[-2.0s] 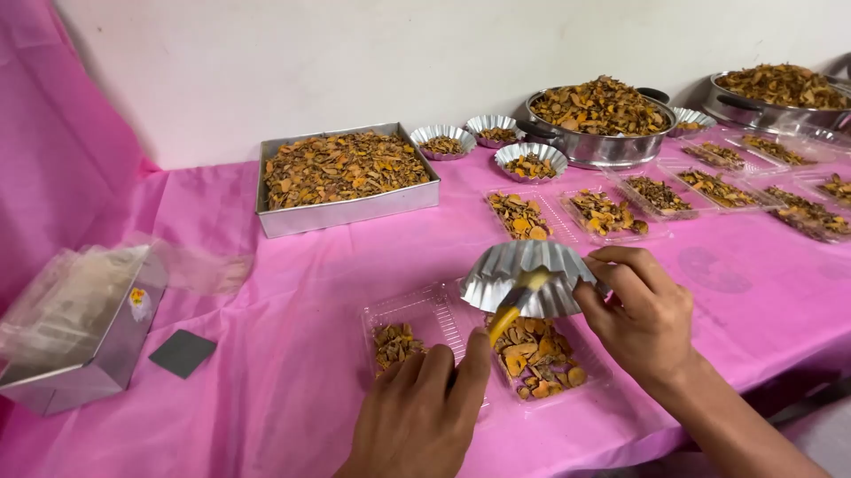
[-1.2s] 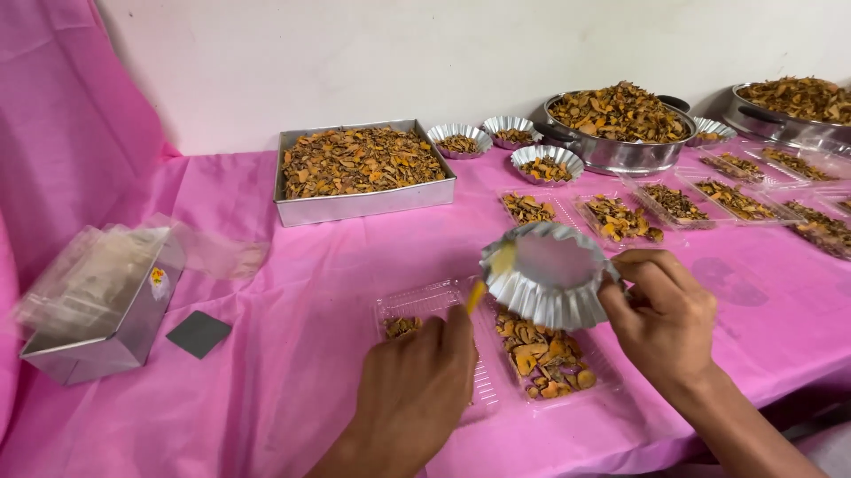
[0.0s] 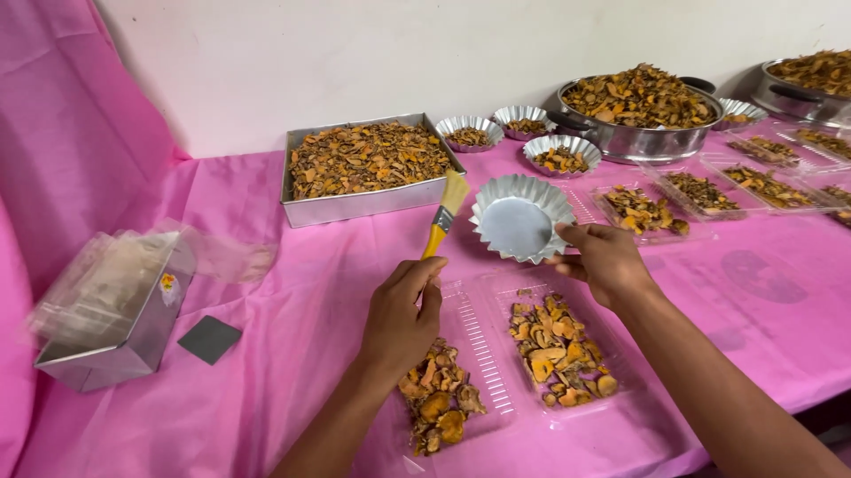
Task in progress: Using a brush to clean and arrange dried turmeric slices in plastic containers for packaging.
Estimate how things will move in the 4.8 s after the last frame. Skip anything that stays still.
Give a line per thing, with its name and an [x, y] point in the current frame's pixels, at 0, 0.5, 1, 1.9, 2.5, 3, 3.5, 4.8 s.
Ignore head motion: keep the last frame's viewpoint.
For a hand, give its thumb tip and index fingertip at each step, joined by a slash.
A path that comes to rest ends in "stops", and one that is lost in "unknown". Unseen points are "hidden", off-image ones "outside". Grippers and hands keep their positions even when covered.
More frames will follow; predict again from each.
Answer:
yellow-handled brush: [439, 231] [384, 243] [383, 255] [399, 264] [461, 297] [495, 324] stops
fluted metal tin: [521, 219] [485, 239] stops
narrow dried turmeric slice: hidden hidden hidden [543, 337] [547, 273] [557, 290] [561, 298] [557, 301]
left hand: [432, 283]/[445, 262] [421, 304]/[394, 252] [400, 287]/[396, 267] [409, 299]/[409, 278] [431, 330]/[445, 295] [471, 346]/[485, 323] [467, 345]/[483, 327] [476, 356]/[479, 338]
right hand: [558, 224]/[561, 240] [559, 262]/[559, 265] [570, 346]/[542, 332] [554, 347]/[550, 339] [558, 281]/[547, 275] [560, 297]/[544, 291] [556, 304]/[539, 299] [559, 308]/[550, 307]

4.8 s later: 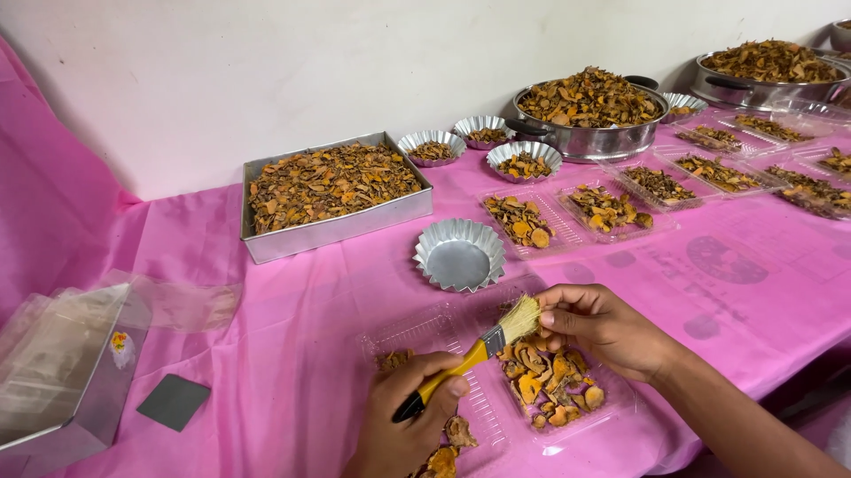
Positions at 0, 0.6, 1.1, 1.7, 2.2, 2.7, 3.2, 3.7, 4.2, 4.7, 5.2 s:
yellow-handled brush: [476, 355] [485, 355] [484, 354] [475, 374] [482, 350] [482, 354] [470, 368] [455, 355] [460, 360] [465, 365] [460, 359]
narrow dried turmeric slice: [540, 316] [545, 311] [543, 313] [535, 316] [537, 322] [539, 325] [501, 264] [453, 278] stops
left hand: [464, 386]/[465, 365] [460, 385]/[473, 361] [462, 383]/[474, 360] [453, 385]/[465, 382] [469, 384]/[471, 358] [461, 384]/[474, 369] [457, 387]/[465, 383] [438, 378]/[442, 364] [446, 383]/[452, 377] [446, 386]/[455, 379] [428, 378]/[443, 370]
right hand: [542, 320]/[533, 321] [546, 317]/[529, 310] [546, 319]/[531, 315] [543, 323]/[538, 325] [536, 316]/[525, 315] [541, 318]/[531, 315] [504, 261]/[525, 287] [537, 328]/[533, 343] [533, 365]/[534, 361] [530, 333]/[527, 327] [541, 334]/[526, 316]

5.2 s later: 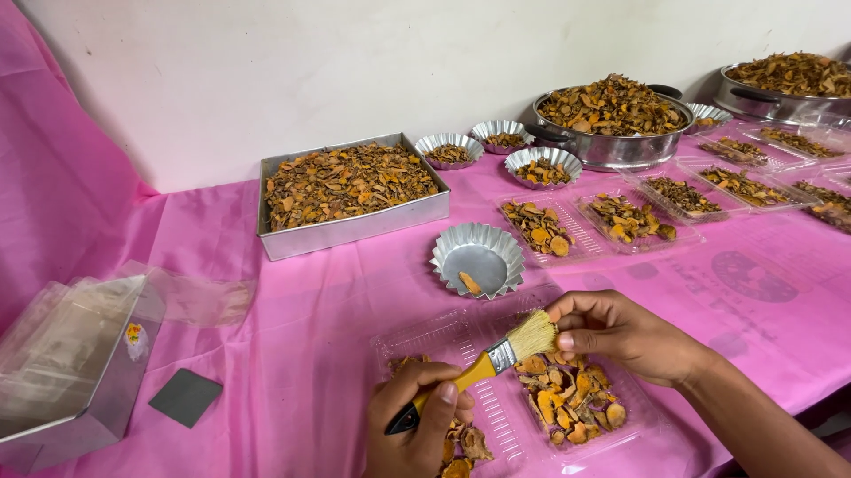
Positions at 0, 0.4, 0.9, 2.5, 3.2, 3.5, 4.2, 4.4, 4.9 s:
yellow-handled brush: [481, 368] [497, 378] [495, 381] [491, 360] [468, 361] [471, 363] [482, 371] [491, 384] [487, 368]
round dried turmeric slice: [556, 340] [557, 329] [550, 326] [558, 327] [557, 325] [558, 326] [552, 323] [550, 320] [562, 322]
left hand: [449, 386]/[463, 378] [479, 400]/[485, 400] [475, 398]/[482, 401] [469, 384]/[478, 373] [438, 389]/[441, 369] unknown
right hand: [561, 345]/[545, 326] [565, 334]/[543, 318] [566, 332]/[544, 314] [567, 332]/[549, 315] [557, 327]/[538, 313] [555, 331]/[535, 316] [560, 333]/[540, 313] [560, 332]/[541, 307] [558, 347]/[540, 303]

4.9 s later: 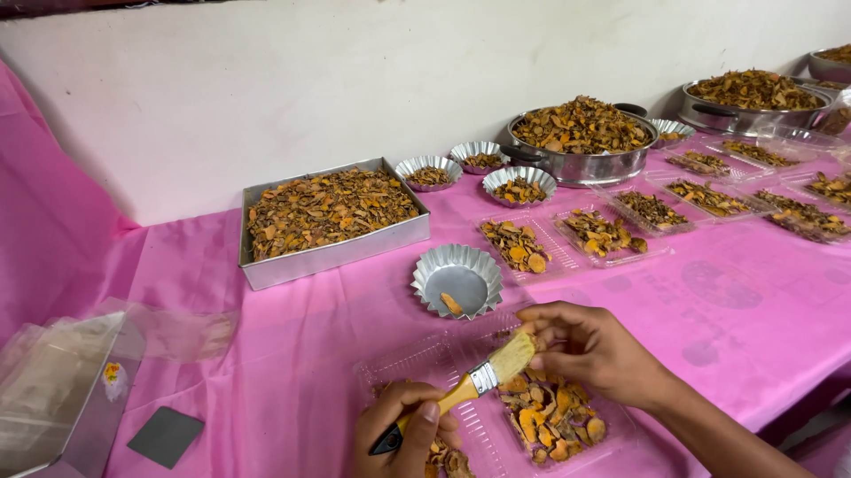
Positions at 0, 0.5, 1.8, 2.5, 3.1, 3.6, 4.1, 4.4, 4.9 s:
round dried turmeric slice: [535, 341] [535, 344] [434, 293] stops
left hand: [432, 404]/[445, 400] [429, 408]/[443, 404] [423, 400]/[433, 402] [433, 411]/[443, 405] [433, 409]/[446, 406] [428, 404]/[444, 399] [432, 407]/[448, 400] [443, 412]/[456, 412] [447, 419]/[454, 420]
right hand: [535, 366]/[516, 323] [549, 349]/[527, 331] [517, 382]/[532, 385] [535, 350]/[524, 344] [540, 351]/[522, 328] [538, 360]/[515, 328] [541, 362]/[521, 331] stops

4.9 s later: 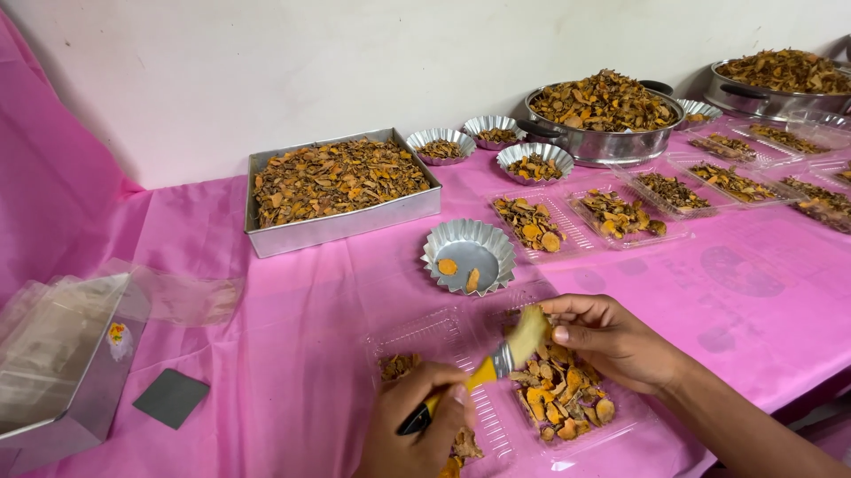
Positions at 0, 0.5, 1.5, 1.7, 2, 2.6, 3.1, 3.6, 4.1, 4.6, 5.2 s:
yellow-handled brush: [484, 372] [485, 396] [478, 361] [474, 373] [485, 376] [507, 375] [512, 378] [494, 374] [487, 368] [500, 382] [507, 399]
irregular dried turmeric slice: [545, 328] [541, 325] [551, 334] [549, 335] [554, 336] [560, 340] [568, 341] [557, 332] [557, 332] [571, 326] [572, 330]
left hand: [458, 395]/[465, 396] [454, 392]/[466, 404] [455, 392]/[465, 383] [455, 396]/[461, 391] [476, 411]/[476, 402] [500, 424]/[500, 399] [491, 425]/[496, 394] [475, 414]/[482, 390] [465, 410]/[474, 384] [472, 410]/[484, 394] [476, 411]/[488, 404]
right hand: [554, 338]/[533, 314] [558, 339]/[539, 315] [553, 347]/[544, 339] [558, 341]/[540, 332] [560, 337]/[545, 337] [567, 336]/[550, 336] [573, 345]/[548, 335] [552, 349]/[549, 336] [565, 330]/[552, 322] [584, 333]/[570, 318] [579, 337]/[563, 317]

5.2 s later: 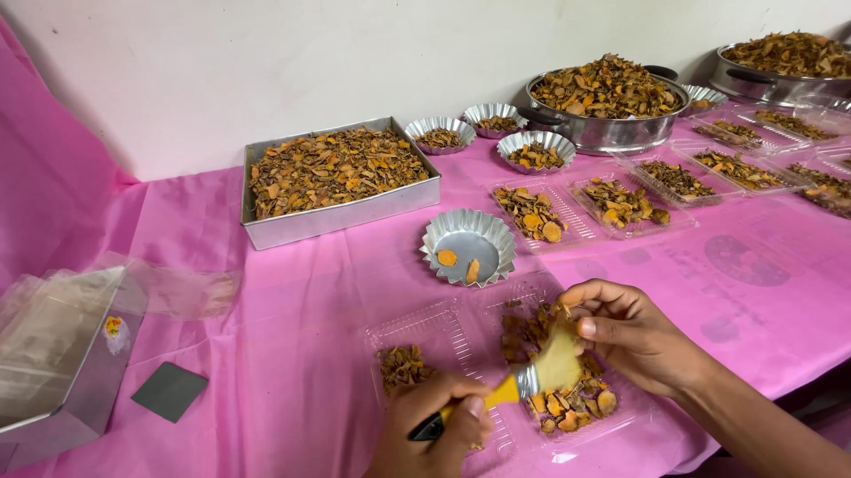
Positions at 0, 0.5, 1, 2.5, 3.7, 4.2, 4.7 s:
yellow-handled brush: [505, 390] [495, 376] [465, 358] [472, 367] [480, 380] [491, 373] [490, 385]
irregular dried turmeric slice: [572, 320] [555, 302] [469, 271] stops
left hand: [474, 403]/[486, 395] [460, 387]/[476, 386] [436, 373]/[448, 365] [454, 386]/[462, 376] [453, 395]/[465, 392] [465, 398]/[478, 388] [457, 394]/[471, 392]
right hand: [579, 326]/[562, 306] [573, 303]/[561, 300] [541, 302]/[541, 315] [546, 349]/[549, 345] [556, 328]/[541, 304] [561, 320]/[544, 306] [562, 317]/[547, 301]

